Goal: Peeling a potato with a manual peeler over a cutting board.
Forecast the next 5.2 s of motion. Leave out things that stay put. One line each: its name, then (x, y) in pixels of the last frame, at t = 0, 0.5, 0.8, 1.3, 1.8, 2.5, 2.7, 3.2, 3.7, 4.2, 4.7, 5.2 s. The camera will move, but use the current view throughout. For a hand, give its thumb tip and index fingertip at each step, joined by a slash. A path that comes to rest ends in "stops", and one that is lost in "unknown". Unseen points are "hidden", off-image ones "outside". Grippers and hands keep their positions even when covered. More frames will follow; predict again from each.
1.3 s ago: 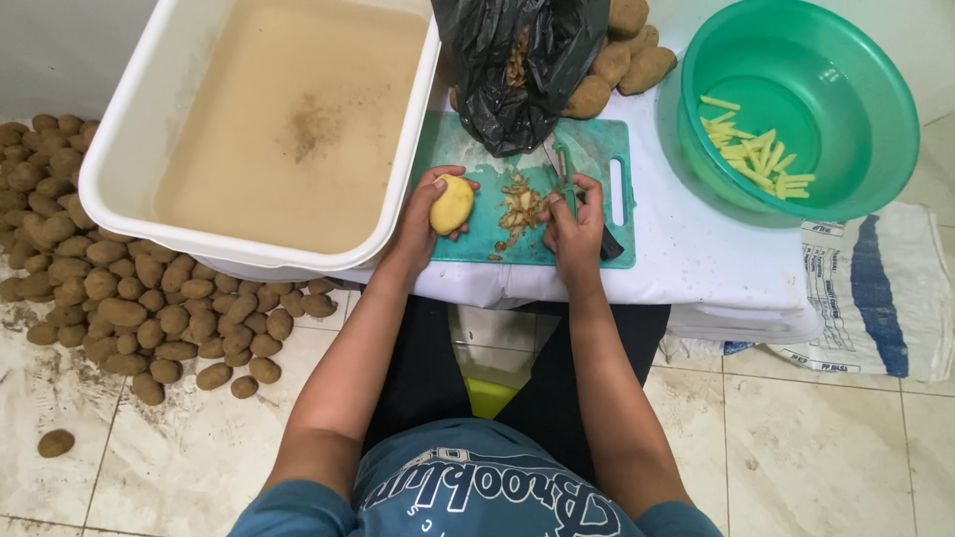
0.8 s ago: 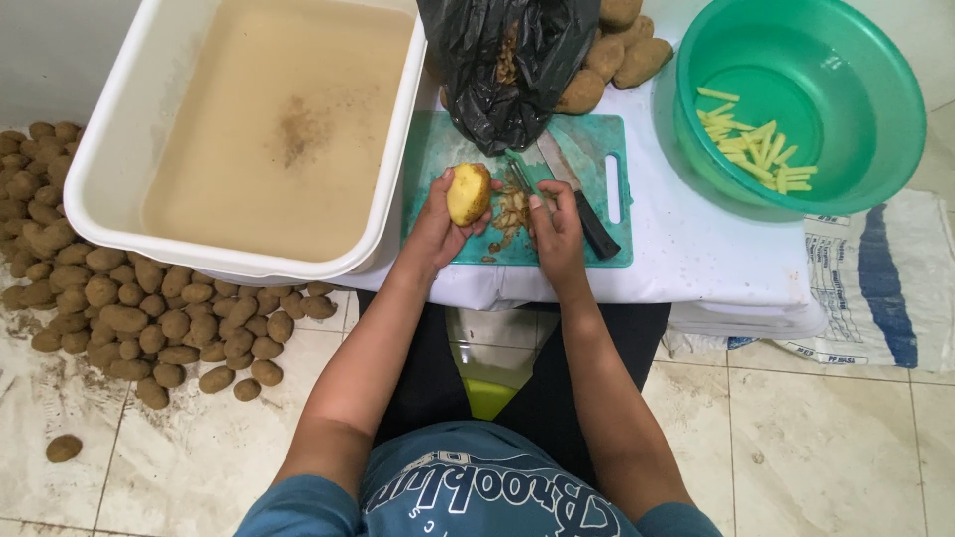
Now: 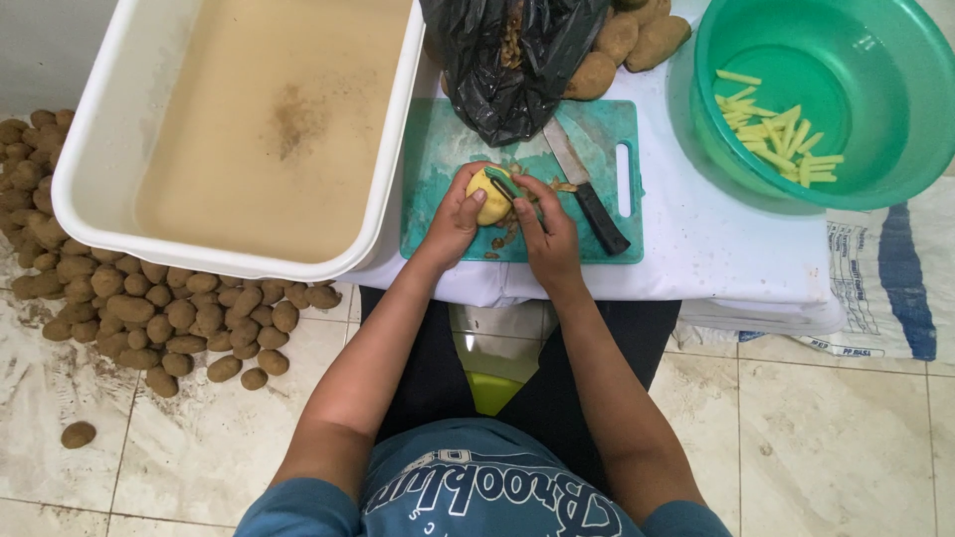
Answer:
partly peeled yellow potato: (486, 197) (487, 199) (490, 198) (497, 202) (492, 200) (493, 205) (498, 208) (493, 201) (485, 207) (500, 217) (481, 202) (477, 199)
left hand: (478, 184)/(490, 160) (479, 188)/(490, 165) (480, 191)/(485, 164) (490, 200)/(501, 168) (480, 198)/(489, 166) (482, 207)/(491, 176) (489, 210)/(496, 174) (484, 203)/(491, 175) (466, 188)/(489, 179) (492, 201)/(511, 188) (468, 194)/(469, 165) (462, 195)/(466, 164)

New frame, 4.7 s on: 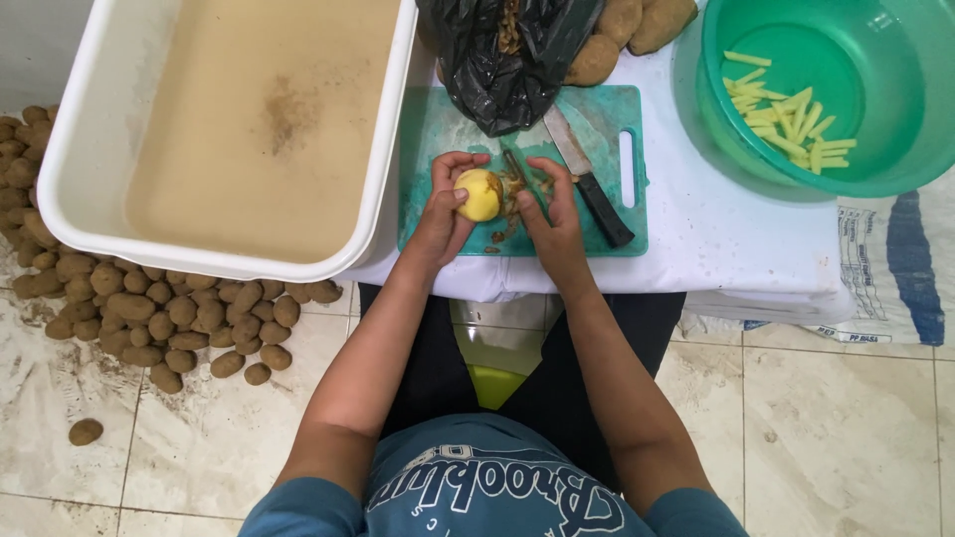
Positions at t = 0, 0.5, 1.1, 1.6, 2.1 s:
right hand: (528, 189)/(533, 158) (518, 198)/(527, 179) (504, 192)/(509, 194) (512, 193)/(527, 167) (510, 187)/(511, 190)

